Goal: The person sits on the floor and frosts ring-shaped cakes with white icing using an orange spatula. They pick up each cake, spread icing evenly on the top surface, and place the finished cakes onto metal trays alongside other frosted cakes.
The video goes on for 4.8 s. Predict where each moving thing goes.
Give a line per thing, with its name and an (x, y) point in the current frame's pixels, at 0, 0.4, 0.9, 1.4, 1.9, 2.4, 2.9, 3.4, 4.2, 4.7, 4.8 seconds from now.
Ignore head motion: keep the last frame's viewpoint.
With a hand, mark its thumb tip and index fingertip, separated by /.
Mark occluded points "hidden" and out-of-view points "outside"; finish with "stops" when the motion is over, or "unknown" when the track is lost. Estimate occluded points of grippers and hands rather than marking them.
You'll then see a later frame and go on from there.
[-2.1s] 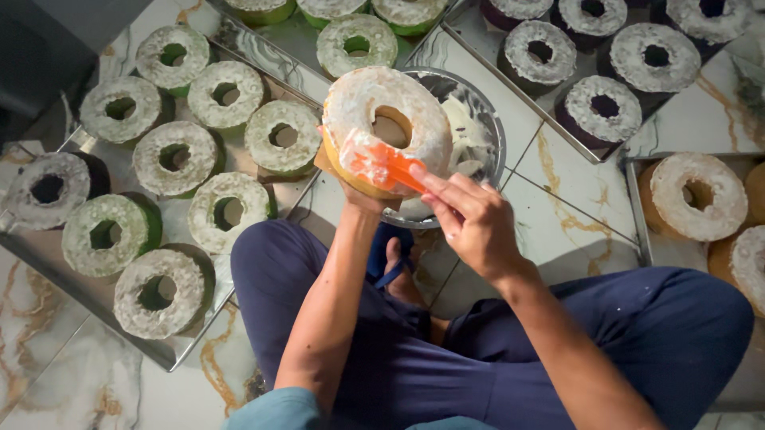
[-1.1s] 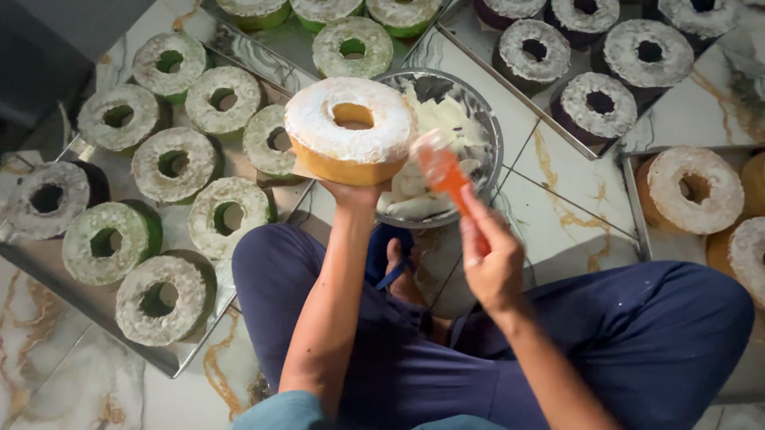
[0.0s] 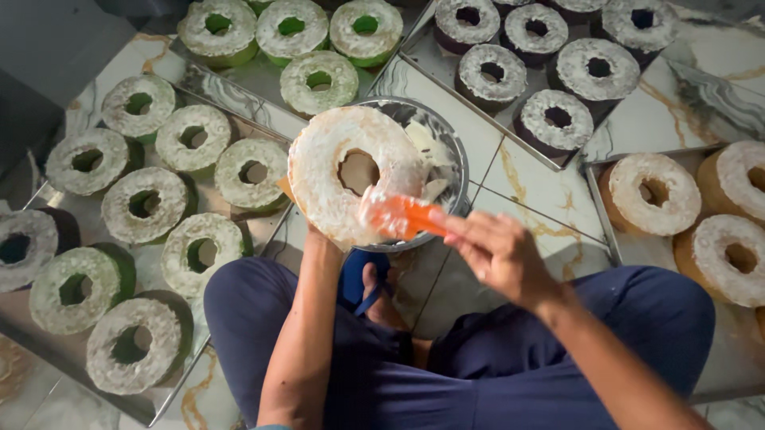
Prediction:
yellow ring cake with white icing: (356, 174) (374, 190) (371, 190) (370, 191) (364, 182) (337, 168) (746, 158) outside (735, 358) (764, 364) outside
orange spatula: (409, 216) (387, 171) (378, 163) (364, 173) (435, 147) (416, 214) (410, 225) stops
left hand: (308, 169)/(343, 163) (313, 165)/(350, 167) (311, 159)/(359, 148) (309, 159)/(367, 144) (306, 167)/(354, 169) (303, 164)/(350, 155) (594, 140)/(654, 145) outside (689, 279)/(652, 295) (721, 284)/(681, 285) (729, 289)/(690, 284)
right hand: (450, 240)/(434, 218) (419, 204)/(408, 172) (410, 186)/(392, 158) (400, 195)/(384, 170) (468, 188)/(448, 170) (436, 224)/(439, 220) outside outside outside/(757, 368) outside outside

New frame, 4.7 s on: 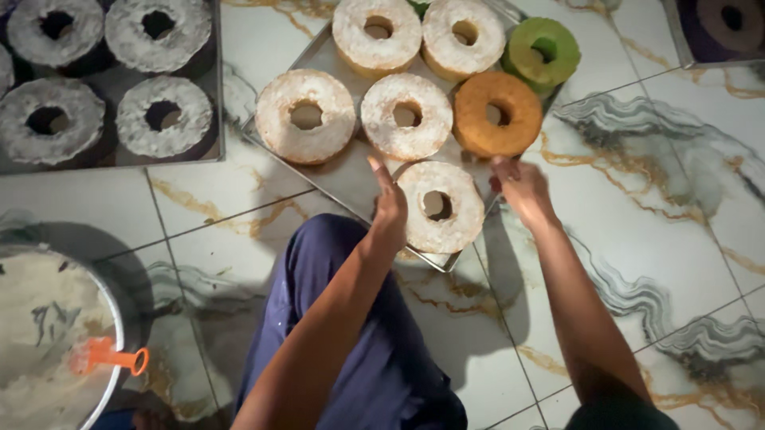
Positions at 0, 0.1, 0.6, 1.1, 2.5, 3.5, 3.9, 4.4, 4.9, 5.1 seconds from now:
orange-brown ring cake: (497, 115) (497, 115) (495, 108) (493, 106) outside outside outside outside outside outside
orange spatula: (108, 357) (108, 357) (108, 357) (108, 357) (108, 357) (62, 301) (46, 330) outside outside outside
left hand: (377, 164)/(376, 171) (380, 166)/(377, 167) (382, 161)/(372, 173) (378, 161)/(376, 171) outside outside outside outside outside outside
right hand: (493, 160)/(492, 172) (489, 148)/(502, 134) (468, 160)/(474, 86) (462, 147)/(473, 81) outside (17, 320)/(6, 321) (2, 362)/outside outside outside outside

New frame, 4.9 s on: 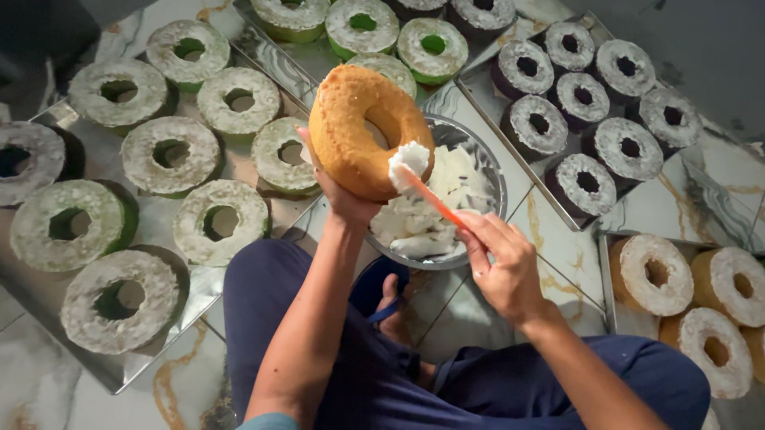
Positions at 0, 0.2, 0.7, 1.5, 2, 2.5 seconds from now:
orange-brown ring cake: (371, 133) (364, 132) (368, 133) (345, 130) (340, 127) (392, 144)
orange spatula: (430, 197) (488, 169) (475, 171) (450, 226) (437, 232) (434, 115)
left hand: (300, 137)/(351, 111) (292, 137)/(339, 104) (294, 133)/(343, 107) (271, 141)/(313, 105) (265, 138)/(308, 99) (323, 127)/(383, 115)
right hand: (464, 232)/(459, 214) (494, 221)/(488, 210) (492, 212)/(486, 201) (470, 241)/(466, 235) (467, 252)/(456, 253) (455, 158)/(448, 129)

